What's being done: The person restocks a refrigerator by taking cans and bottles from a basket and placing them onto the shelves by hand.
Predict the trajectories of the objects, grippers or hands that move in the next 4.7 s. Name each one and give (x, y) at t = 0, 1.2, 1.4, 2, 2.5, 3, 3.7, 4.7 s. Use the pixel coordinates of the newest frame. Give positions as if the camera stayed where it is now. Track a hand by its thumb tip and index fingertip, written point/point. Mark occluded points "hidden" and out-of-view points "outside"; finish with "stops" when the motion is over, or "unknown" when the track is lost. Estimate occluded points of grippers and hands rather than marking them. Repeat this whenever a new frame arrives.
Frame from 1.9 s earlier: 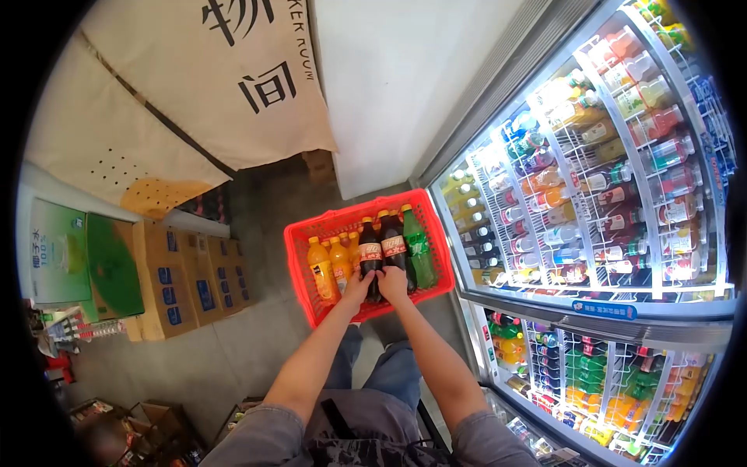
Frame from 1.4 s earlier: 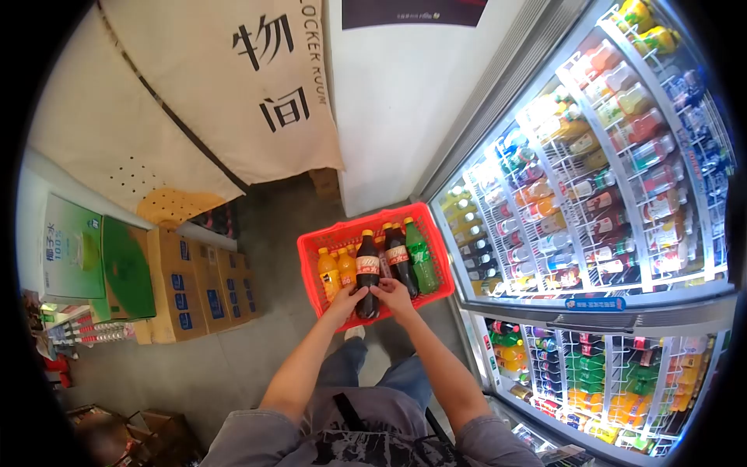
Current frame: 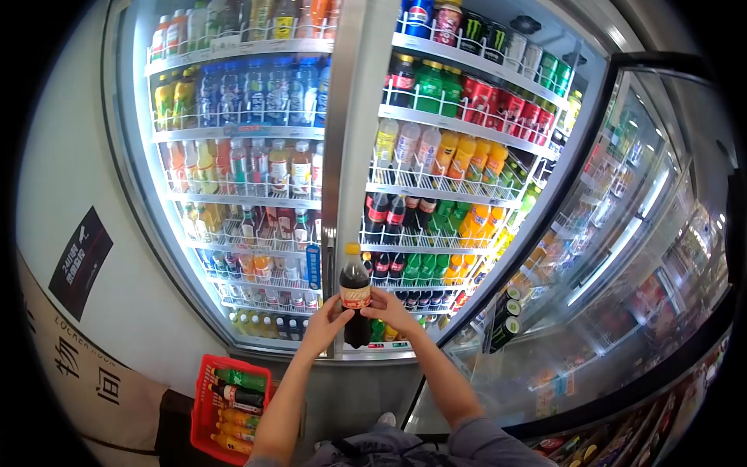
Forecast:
cola bottle with yellow cap and cream-red label: (355, 294) (455, 270) (445, 268) (422, 247) (425, 220) (423, 217) (413, 217) (411, 213)
left hand: (352, 313)/(343, 296) (463, 271)/(457, 262) (453, 269)/(447, 261) (423, 249)/(419, 239) (427, 228)/(422, 215) (424, 221)/(418, 205) (418, 230)/(411, 212) (379, 275)/(374, 263)
right hand: (363, 311)/(362, 289) (468, 276)/(474, 264) (457, 274)/(462, 262) (429, 253)/(438, 239) (435, 227)/(442, 212) (432, 221)/(437, 206) (420, 222)/(425, 213) (410, 269)/(411, 257)

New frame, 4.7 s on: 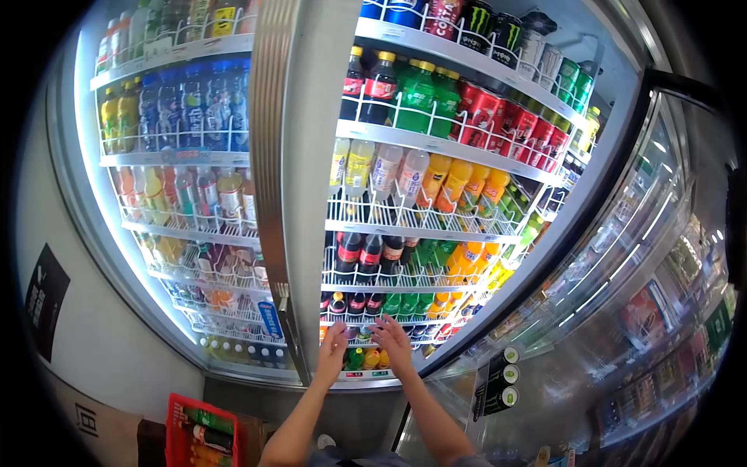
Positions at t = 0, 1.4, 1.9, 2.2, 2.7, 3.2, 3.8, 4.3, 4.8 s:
cola bottle with yellow cap and cream-red label: (214, 438) (214, 438) (214, 438) (214, 438) (209, 434) (208, 437) (186, 438) (197, 390) (262, 371)
left hand: (345, 340)/(340, 323) (176, 431)/(175, 418) outside/(159, 466) outside (205, 448)/(205, 446) (201, 442)/(204, 441) (182, 449)/(179, 444) (198, 416)/(185, 395) (267, 403)/(251, 376)
right hand: (384, 331)/(386, 315) (265, 398)/(260, 379) (173, 430)/(170, 420) (179, 423)/(177, 418) (203, 432)/(203, 426) (203, 438)/(202, 428) (184, 447)/(180, 433) (201, 418)/(197, 390) (302, 369)/(301, 349)

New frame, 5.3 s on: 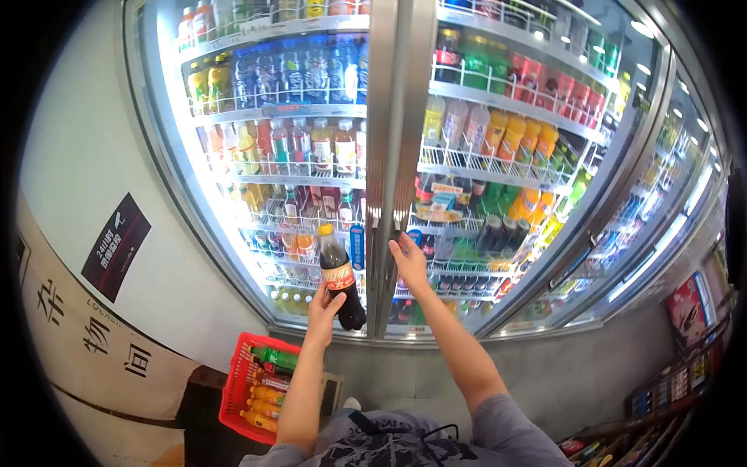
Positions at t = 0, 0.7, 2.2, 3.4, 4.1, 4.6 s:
cola bottle with yellow cap and cream-red label: (340, 278) (313, 291) (474, 432) (469, 262) (490, 199) (490, 193)
glass refrigerator door: (496, 175) (514, 167) (606, 317) (654, 275) stops
left hand: (343, 295)/(332, 279) (313, 311)/(311, 289) (460, 450)/(462, 415) (463, 277)/(460, 262) (485, 217)/(481, 199) (483, 205)/(483, 188)
right hand: (391, 243)/(401, 235) (373, 230)/(388, 242) outside/(563, 461) (471, 269)/(479, 256) (489, 213)/(502, 199) (489, 204)/(499, 192)

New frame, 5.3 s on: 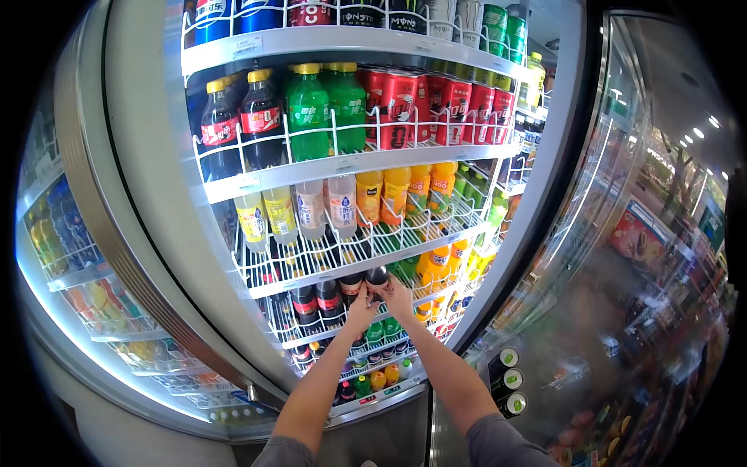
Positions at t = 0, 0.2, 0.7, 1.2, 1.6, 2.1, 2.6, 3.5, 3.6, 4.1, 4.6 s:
left hand: (378, 304)/(362, 281) (376, 311)/(365, 287) (368, 348)/(363, 329) (351, 401)/(345, 379) outside/(279, 449) outside unknown
right hand: (377, 291)/(385, 274) (377, 295)/(391, 268) (389, 347)/(401, 326) (382, 395)/(380, 370) (333, 441)/(325, 415) outside outside unknown

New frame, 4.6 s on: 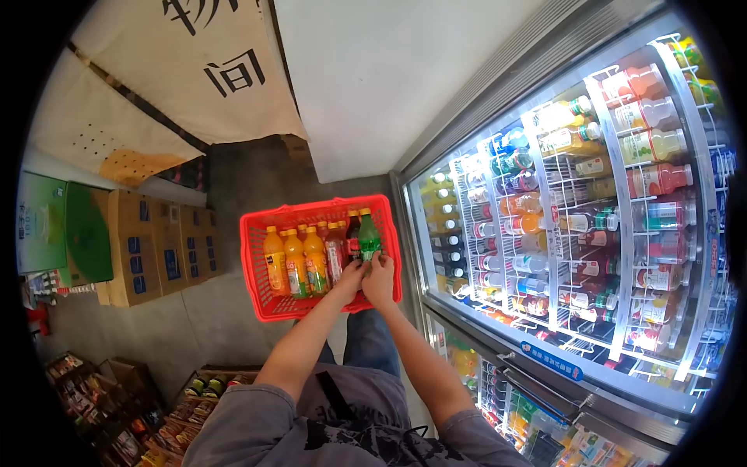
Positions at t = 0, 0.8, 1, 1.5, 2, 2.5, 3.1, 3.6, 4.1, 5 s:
green Sprite bottle: (370, 242) (342, 257) (339, 260) (465, 354) (536, 453) (534, 465) (528, 444) outside outside outside
glass refrigerator door: (554, 438) (554, 438) (554, 438) (554, 438) (554, 438) outside outside outside outside outside
left hand: (367, 262)/(369, 261) (342, 273)/(334, 262) (338, 281)/(331, 258) (444, 367)/(456, 322) (511, 454)/(535, 420) (507, 465)/(538, 433) (498, 446)/(528, 412) outside outside outside
right hand: (369, 270)/(377, 250) (348, 279)/(361, 256) (347, 278)/(359, 255) (451, 359)/(477, 331) (547, 446)/(565, 436) (558, 429)/(558, 421) (567, 418)/(550, 428) outside outside outside

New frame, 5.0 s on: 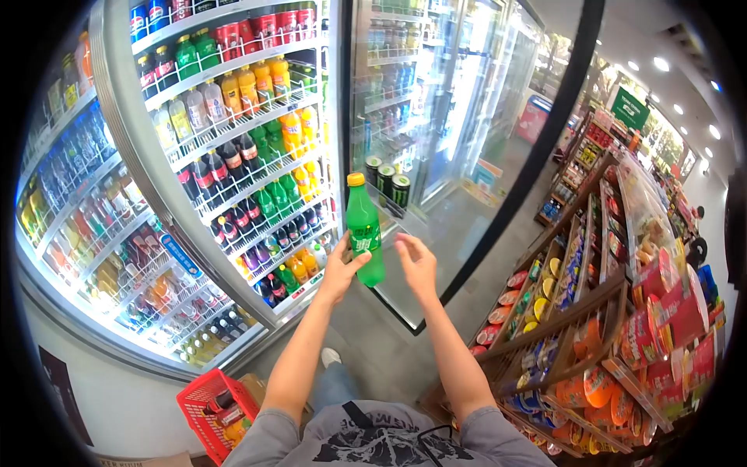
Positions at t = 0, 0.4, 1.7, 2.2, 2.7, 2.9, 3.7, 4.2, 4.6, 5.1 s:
green Sprite bottle: (364, 230) (301, 179) (279, 135) (267, 135) (264, 138) (265, 139) (261, 141) (261, 141) (261, 141) hidden
left hand: (368, 254)/(352, 231) (304, 195)/(294, 181) (277, 150)/(272, 134) (267, 146)/(260, 135) (266, 154)/(260, 146) (265, 157)/(260, 150) (255, 161)/(256, 156) (223, 251)/(222, 244) (170, 334)/(167, 328) (152, 440)/(152, 435)
right hand: (399, 244)/(399, 237) (307, 190)/(314, 176) (282, 147)/(289, 133) (269, 143)/(274, 132) (264, 147)/(271, 137) (268, 150)/(276, 138) (277, 151)/(280, 142) (246, 182)/(242, 178) (182, 268)/(178, 266) (137, 366)/(136, 369)

